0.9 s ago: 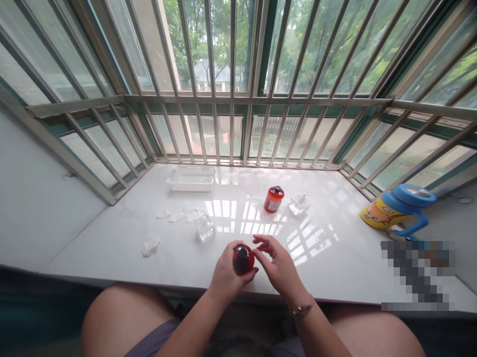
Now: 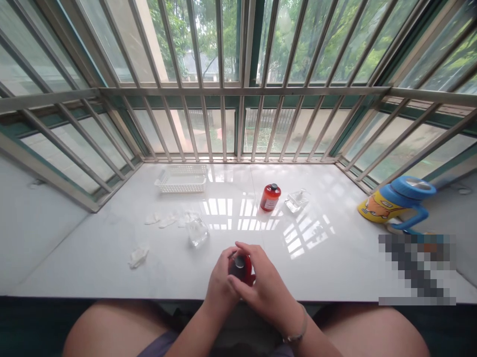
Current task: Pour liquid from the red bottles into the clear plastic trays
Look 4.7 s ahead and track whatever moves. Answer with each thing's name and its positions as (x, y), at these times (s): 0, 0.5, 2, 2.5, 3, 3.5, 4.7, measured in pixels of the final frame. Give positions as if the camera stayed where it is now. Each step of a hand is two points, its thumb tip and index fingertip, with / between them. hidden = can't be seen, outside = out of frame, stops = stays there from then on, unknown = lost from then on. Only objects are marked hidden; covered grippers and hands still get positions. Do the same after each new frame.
red bottle: (240, 268) (241, 266) (239, 268) (240, 266) (240, 266) (236, 266) (246, 257)
small black bottle cap: (239, 263) (240, 260) (264, 241) (309, 241) (314, 238) stops
clear square container: (197, 233) (197, 233) (197, 233) (197, 233) (199, 231) (213, 243) (212, 242)
small translucent white cap: (193, 222) (193, 222) (193, 222) (193, 222) (195, 224) (212, 235) (207, 235)
left hand: (245, 271)/(238, 252) (247, 274)/(239, 252) (251, 276)/(237, 251) (223, 264)/(204, 237) (200, 226)/(197, 218) (214, 238)/(214, 230) (216, 237)/(208, 230)
right hand: (237, 275)/(235, 245) (238, 269)/(231, 244) (262, 244)/(260, 237) (304, 238)/(304, 236) (275, 256)/(273, 238) (227, 287)/(234, 250) (236, 269)/(247, 242)

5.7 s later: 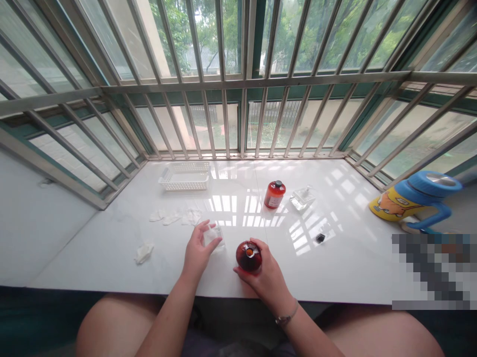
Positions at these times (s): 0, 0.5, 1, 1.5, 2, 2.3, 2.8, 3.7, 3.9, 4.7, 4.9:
red bottle: (249, 257) (249, 257) (249, 257) (250, 256) (249, 257) (249, 256) (250, 257) (250, 258) (249, 257) (249, 242) (249, 242)
clear square container: (214, 239) (215, 240) (215, 242) (215, 242) (215, 242) (215, 242) (215, 242) (215, 242) (215, 242) (211, 246) (214, 257)
small translucent white cap: (209, 233) (210, 233) (203, 225) (203, 227) (205, 228) (203, 227) (180, 215) hidden hidden (169, 219) (169, 219)
left hand: (219, 236)/(209, 224) (216, 239)/(214, 227) (205, 230)/(204, 224) (206, 232)/(203, 226) (210, 234)/(206, 229) (207, 233)/(204, 228) (184, 219)/(178, 214) (172, 216)/(175, 212) (175, 216)/(177, 206) (215, 254)/(206, 234) (218, 269)/(208, 242)
right hand: (239, 267)/(251, 241) (239, 268)/(250, 241) (239, 267)/(251, 241) (239, 267)/(251, 241) (239, 268)/(251, 241) (239, 268)/(251, 241) (239, 267)/(251, 241) (240, 268)/(252, 241) (240, 268)/(252, 241) (248, 266)/(271, 234) (255, 282)/(259, 258)

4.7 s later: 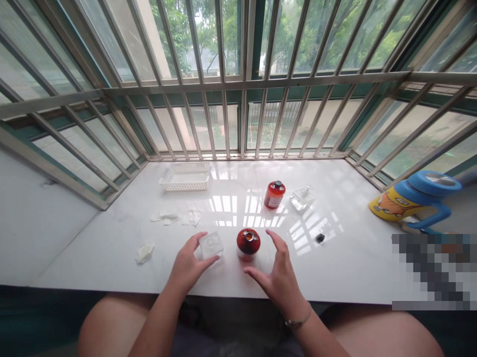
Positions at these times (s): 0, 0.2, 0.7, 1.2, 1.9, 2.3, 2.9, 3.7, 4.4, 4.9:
red bottle: (248, 244) (248, 244) (248, 244) (248, 244) (246, 257) (247, 263) stops
clear square container: (212, 246) (215, 257) (258, 269) (291, 256) (284, 254) (279, 257) (277, 256) stops
left hand: (215, 254)/(206, 235) (218, 269)/(208, 242) (262, 283)/(245, 251) (258, 259)/(235, 228) (254, 273)/(243, 235) (251, 280)/(246, 246) (253, 282)/(249, 248) stops
right hand: (248, 266)/(271, 234) (254, 282)/(259, 258) (243, 283)/(268, 249) (277, 265)/(299, 243) (279, 265)/(292, 241) (280, 269)/(285, 244) (284, 267)/(279, 245) (286, 267)/(275, 247) (289, 265)/(275, 247) (289, 265)/(275, 247)

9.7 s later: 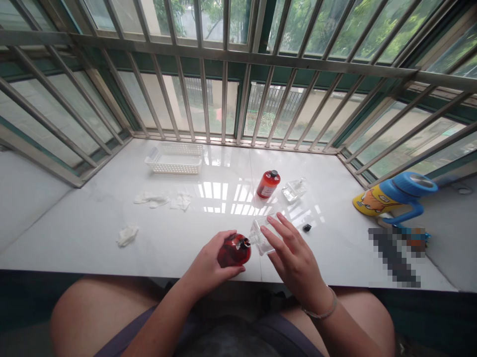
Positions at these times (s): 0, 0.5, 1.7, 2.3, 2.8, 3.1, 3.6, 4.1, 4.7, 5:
right hand: (276, 244)/(261, 229) (274, 243)/(259, 230) (275, 243)/(258, 231) (270, 243)/(255, 233) (270, 243)/(253, 233) (272, 242)/(253, 233) (272, 241)/(253, 232) (270, 241)/(253, 232) stops

